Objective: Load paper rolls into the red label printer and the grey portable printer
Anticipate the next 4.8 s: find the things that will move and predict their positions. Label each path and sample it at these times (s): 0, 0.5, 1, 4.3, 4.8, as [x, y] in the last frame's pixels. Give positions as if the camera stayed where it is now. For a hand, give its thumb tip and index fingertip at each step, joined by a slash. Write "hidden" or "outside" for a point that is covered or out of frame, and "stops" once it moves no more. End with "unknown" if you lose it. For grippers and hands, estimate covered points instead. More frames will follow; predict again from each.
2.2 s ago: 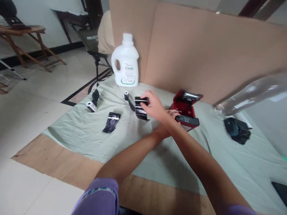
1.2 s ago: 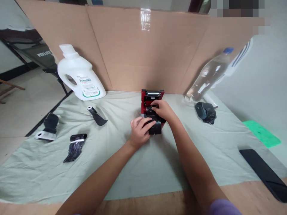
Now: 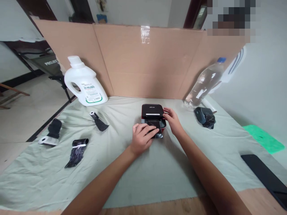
red label printer: [152, 117] [153, 118] [153, 120] hidden [93, 109]
paper roll with glossy black strip: [155, 126] [155, 127] [154, 128] hidden [83, 115]
left hand: [151, 134]/[159, 131] [150, 134]/[158, 130] [144, 117]/[143, 115] unknown

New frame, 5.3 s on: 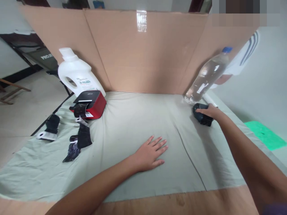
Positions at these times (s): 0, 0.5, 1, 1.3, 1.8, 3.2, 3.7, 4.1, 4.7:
grey portable printer: [202, 114] [150, 121] [147, 124] [149, 124] stops
paper roll with long glossy black strip: [207, 120] [152, 132] [147, 133] [148, 131] [149, 130] [148, 125] [148, 125] [150, 120] [134, 118]
left hand: [164, 164]/[168, 148] [164, 164]/[167, 149] [153, 150]/[156, 150] [137, 124]/[142, 117] [137, 126]/[141, 119] [138, 124]/[144, 117] [143, 111]/[146, 106] [148, 120]/[148, 116] [137, 113]/[134, 112]
right hand: [195, 109]/[205, 106] [143, 119]/[151, 114] [141, 121]/[154, 111] [156, 123]/[156, 117] [154, 125]/[154, 118] [143, 130]/[156, 112] [144, 132]/[152, 114] [149, 126]/[161, 114] [159, 123]/[163, 115]

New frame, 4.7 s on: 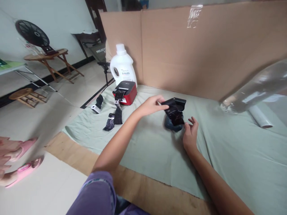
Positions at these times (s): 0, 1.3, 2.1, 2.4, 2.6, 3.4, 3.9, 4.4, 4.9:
paper roll with matte black strip: [118, 109] hidden [171, 111] [172, 112] [171, 114] [175, 120] [174, 125] [175, 126] [172, 127]
paper roll with long glossy black strip: [171, 109] hidden [100, 114] stops
right hand: [186, 122]/[190, 117] [188, 122]/[190, 118] [176, 112]/[171, 107] [176, 110]/[173, 106] [177, 113]/[174, 110] [177, 111]/[176, 114] [181, 108]/[181, 107] [178, 116]/[179, 110] [179, 119]/[178, 109]

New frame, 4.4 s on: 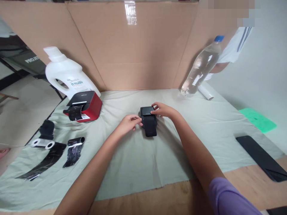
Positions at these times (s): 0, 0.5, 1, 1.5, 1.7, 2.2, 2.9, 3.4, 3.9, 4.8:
red label printer: [85, 106] [85, 106] [85, 106] [85, 106] [85, 106] [85, 106] [85, 106] [85, 106] [108, 105] [151, 115]
grey portable printer: [148, 118] [148, 118] [148, 118] [148, 117] [148, 118] [178, 109] [202, 107] stops
paper roll with glossy black strip: [75, 113] [75, 113] [75, 113] [75, 113] [75, 113] [75, 113] [75, 113] [75, 112] [106, 112] [152, 123]
paper roll with matte black strip: [150, 124] [149, 126] [151, 125] [151, 124] [151, 125] [182, 115] [208, 108] [206, 111] stops
left hand: [143, 121]/[143, 123] [144, 120]/[141, 125] [148, 123]/[145, 130] [143, 115]/[140, 120] [143, 115]/[142, 114] [176, 106]/[173, 103] [182, 103]/[178, 101] [65, 107]/[67, 104] [97, 109]/[94, 102] [142, 122]/[138, 111]
right hand: [151, 113]/[150, 107] [152, 116]/[149, 106] [153, 113]/[149, 107] [152, 114]/[151, 108] [152, 114]/[152, 109] [186, 103]/[182, 102] [209, 101]/[209, 97] [96, 120]/[99, 104] unknown

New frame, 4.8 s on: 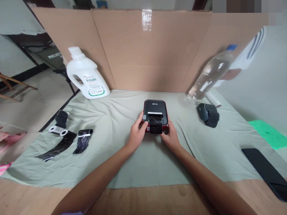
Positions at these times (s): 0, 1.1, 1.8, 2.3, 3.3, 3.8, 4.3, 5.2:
paper roll with glossy black strip: [156, 124] [155, 124] [155, 117] [136, 112] [96, 112] stops
white paper roll with black strip: [57, 128] [57, 128] [57, 128] [57, 128] [53, 125] [46, 113] [152, 113] [155, 118]
left hand: [147, 121]/[143, 111] [145, 116]/[146, 110] [153, 115]/[157, 114] [134, 105]/[137, 103] [63, 126]/[52, 127] [58, 117]/[54, 123] [149, 114]/[154, 111] [149, 120]/[154, 121]
right hand: [158, 128]/[164, 115] [158, 129]/[167, 113] [158, 129]/[165, 115] [158, 129]/[165, 114] [157, 129]/[165, 114] [162, 128]/[168, 113] [154, 112]/[148, 110] [157, 114]/[154, 116]

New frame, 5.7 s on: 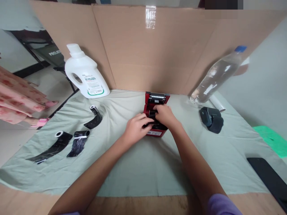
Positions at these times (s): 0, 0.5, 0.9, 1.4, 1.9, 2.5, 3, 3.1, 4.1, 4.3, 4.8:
paper roll with glossy black strip: [94, 112] [94, 112] [94, 112] [92, 111] [89, 117] [84, 124] [90, 126] [90, 128] [80, 127] stops
left hand: [150, 123]/[154, 122] [151, 129]/[156, 126] [154, 132]/[157, 128] [93, 109]/[93, 104] unknown
right hand: [157, 114]/[153, 112] [167, 96]/[167, 97] [165, 113]/[166, 108] [166, 114]/[165, 107] [166, 114]/[165, 108] [166, 114]/[165, 107] [166, 114]/[165, 108] [166, 115]/[165, 108] [165, 119]/[164, 108] stops

